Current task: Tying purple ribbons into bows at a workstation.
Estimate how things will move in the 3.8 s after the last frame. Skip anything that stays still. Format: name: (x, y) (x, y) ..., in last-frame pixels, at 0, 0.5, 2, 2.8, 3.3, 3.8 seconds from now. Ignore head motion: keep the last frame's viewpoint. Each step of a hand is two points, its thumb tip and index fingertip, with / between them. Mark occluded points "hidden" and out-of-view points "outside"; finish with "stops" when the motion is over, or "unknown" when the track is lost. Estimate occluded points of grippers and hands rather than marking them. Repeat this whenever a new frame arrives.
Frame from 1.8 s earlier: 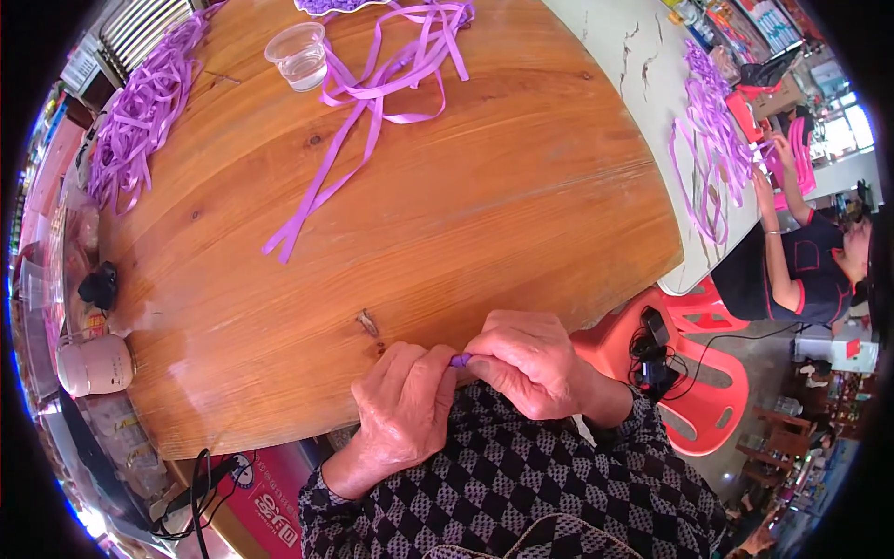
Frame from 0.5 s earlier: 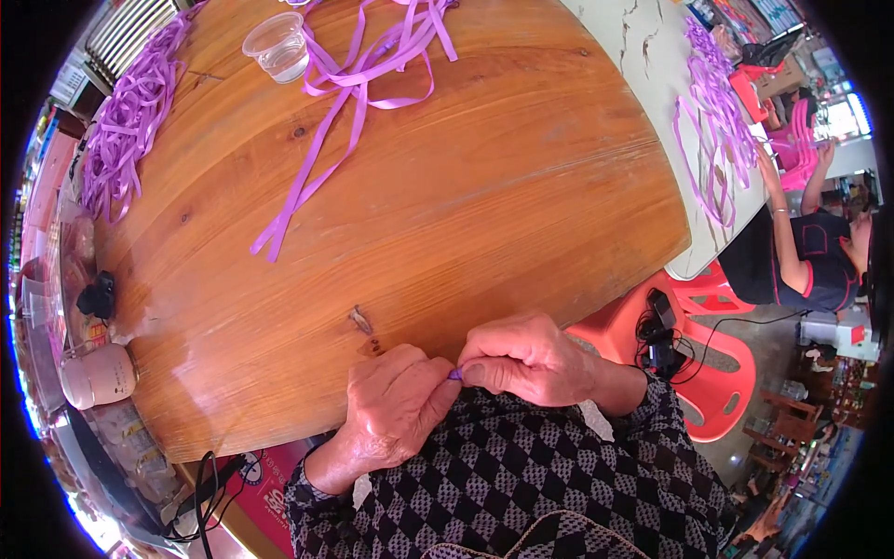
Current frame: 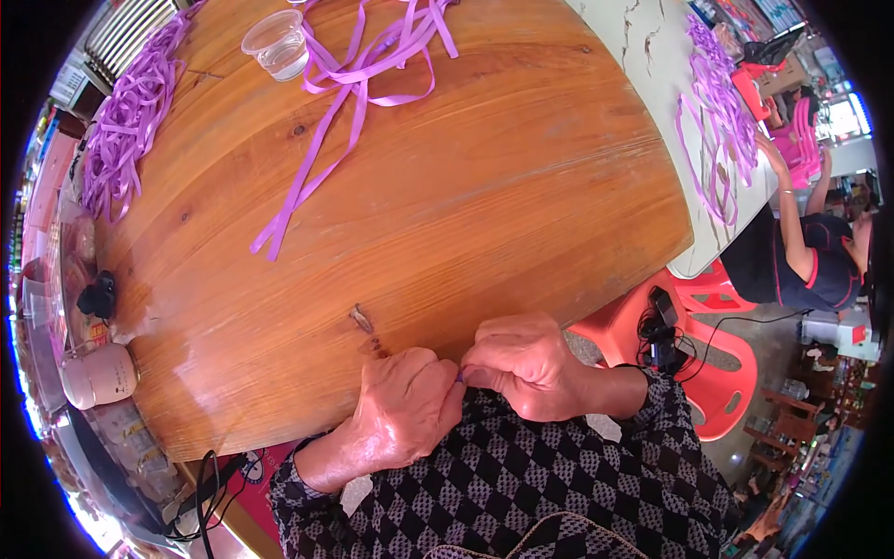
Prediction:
purple satin ribbon with bead: (460, 375) (445, 348) (436, 337) (685, 30) (666, 85) (666, 85)
purple satin ribbon with bead: (360, 113) (360, 113) (360, 113) (360, 113) (360, 113) (381, 118)
left hand: (457, 385)/(451, 385) (440, 362)/(435, 352) (417, 329)/(440, 337) (409, 317)/(404, 290) (418, 318)/(418, 292) (428, 322)/(429, 295)
right hand: (463, 379)/(472, 372) (463, 353)/(463, 343) (457, 346)/(461, 331) (745, 34)/(738, 28) (586, 79)/(577, 66) (433, 138)/(427, 138)

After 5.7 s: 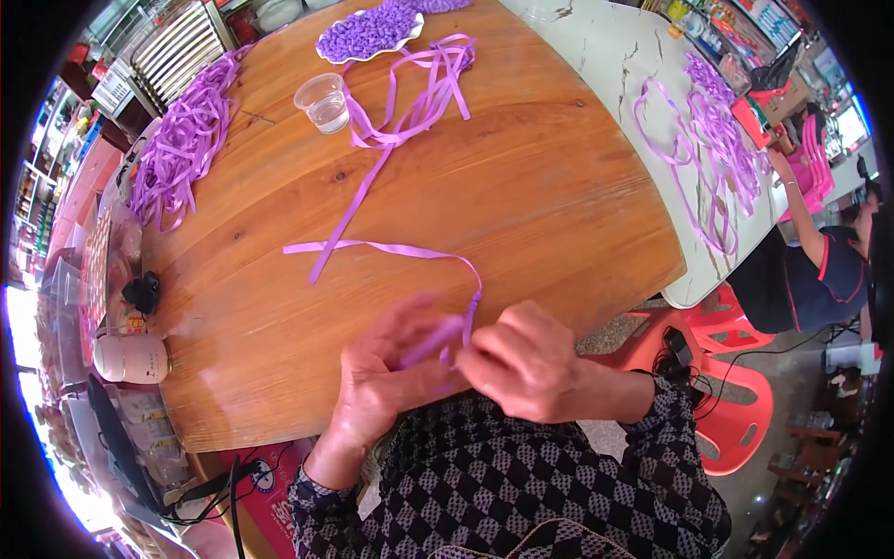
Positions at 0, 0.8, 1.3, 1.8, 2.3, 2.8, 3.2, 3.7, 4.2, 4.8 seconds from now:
purple satin ribbon with bead: (474, 300) (450, 324) (443, 338) (457, 325) (459, 336) (460, 348) (457, 348) (454, 349) (462, 345) (456, 340)
left hand: (451, 376)/(441, 303) (465, 396)/(451, 298) (470, 408)/(452, 276) (453, 356)/(434, 304) (454, 363)/(442, 349) (450, 379)/(448, 377) (445, 359)/(440, 349) (438, 343)/(448, 346) (437, 350)/(449, 340) (314, 348)/(326, 323)
right hand: (489, 374)/(470, 355) (482, 361)/(471, 342) (465, 336)/(460, 329) (466, 337)/(462, 335) (472, 363)/(458, 316) (462, 364)/(457, 341) (460, 366)/(458, 359) (467, 359)/(463, 347) (471, 353)/(472, 345) (480, 375)/(491, 367)

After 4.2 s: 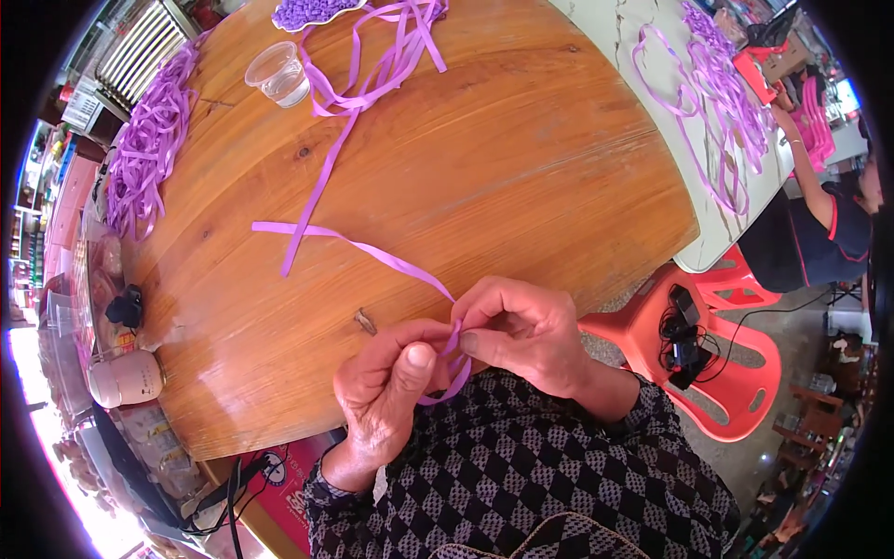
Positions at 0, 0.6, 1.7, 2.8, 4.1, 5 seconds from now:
purple satin ribbon with bead: (453, 335) (444, 335) (434, 331) (435, 329) stops
left hand: (423, 347)/(438, 330) (273, 372)/(289, 335) (442, 345)/(434, 333) (430, 345)/(436, 335) (434, 338)/(441, 340) (445, 336)/(450, 338)
right hand: (465, 341)/(464, 333) (476, 368)/(488, 358) (471, 336)/(470, 332) (454, 352)/(454, 323) (454, 365)/(454, 322) (455, 357)/(453, 324)

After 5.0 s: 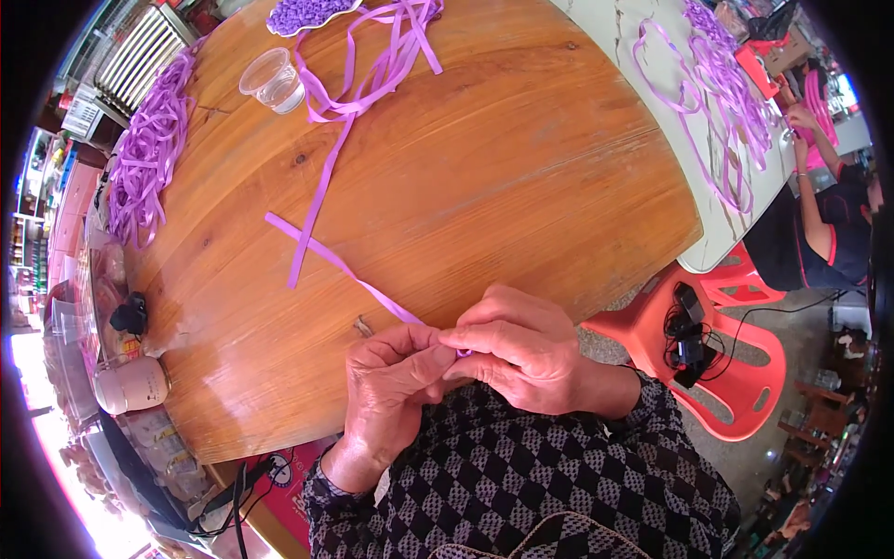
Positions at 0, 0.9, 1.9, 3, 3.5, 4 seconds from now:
purple satin ribbon with bead: (439, 338) (438, 343) (440, 343) (438, 341) (441, 345) (439, 368)
left hand: (442, 343)/(448, 344) (442, 350)/(441, 354) (448, 360)/(446, 358) (453, 358)/(453, 354) (450, 362)/(448, 365) (453, 390)/(445, 389)
right hand: (452, 364)/(449, 333) (468, 362)/(464, 338) (480, 343)/(479, 343) (481, 341)/(481, 340) (461, 370)/(457, 344) (477, 388)/(486, 379)

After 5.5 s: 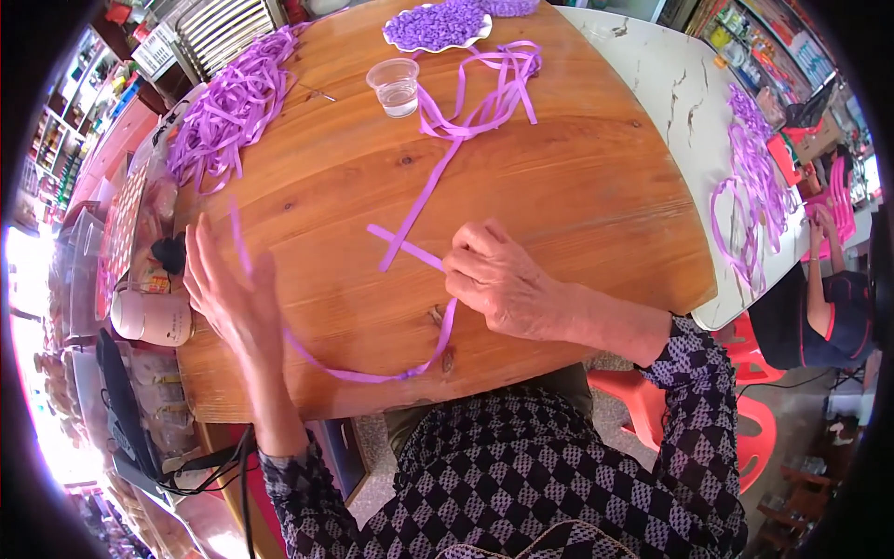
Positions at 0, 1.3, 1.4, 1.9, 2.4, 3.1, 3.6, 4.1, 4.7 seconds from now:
purple satin ribbon with bead: (405, 373) (502, 363) (505, 360) (504, 362) (508, 366) (518, 364) (467, 363) (491, 185) (485, 305)
left hand: (248, 249)/(214, 219) (512, 385)/(519, 350) (511, 379)/(516, 354) (496, 359)/(493, 347) (500, 356)/(499, 359) (493, 359)/(480, 327) (394, 387)/(385, 358) (462, 143)/(498, 99) (526, 336)/(531, 308)
right hand: (474, 296)/(471, 289) (521, 351)/(527, 334) (514, 349)/(520, 340) (515, 342)/(508, 340) (519, 375)/(524, 359) (542, 369)/(550, 364) (567, 345)/(577, 343) (583, 308)/(586, 305) (558, 319)/(561, 312)

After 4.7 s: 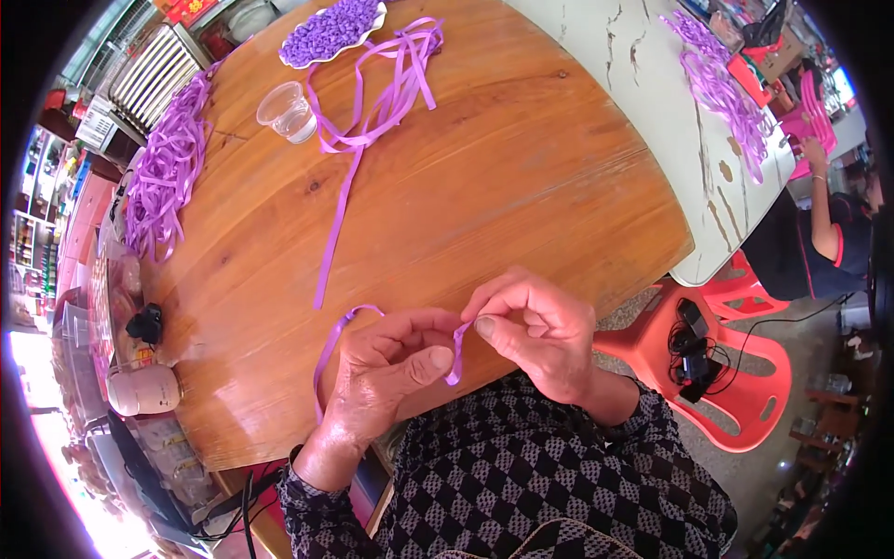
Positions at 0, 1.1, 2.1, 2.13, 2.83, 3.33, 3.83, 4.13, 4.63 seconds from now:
purple satin ribbon with bead: (398, 328) (440, 371) (457, 370) (457, 370) (455, 380) (455, 381) (463, 380) stops
left hand: (447, 353)/(454, 318) (444, 371)/(444, 360) (453, 374)/(447, 364) (453, 373)/(447, 364) (445, 375)/(445, 375) (448, 377)/(444, 378) (447, 376)/(451, 375) (449, 368)/(455, 371) (456, 374)/(457, 376)
right hand: (485, 325)/(484, 318) (500, 339)/(494, 319) (481, 363)/(473, 357) (480, 362)/(474, 358) (480, 367)/(475, 355) (481, 364)/(473, 362) (489, 361)/(486, 361) (485, 358)/(483, 360) (484, 359)/(476, 362)

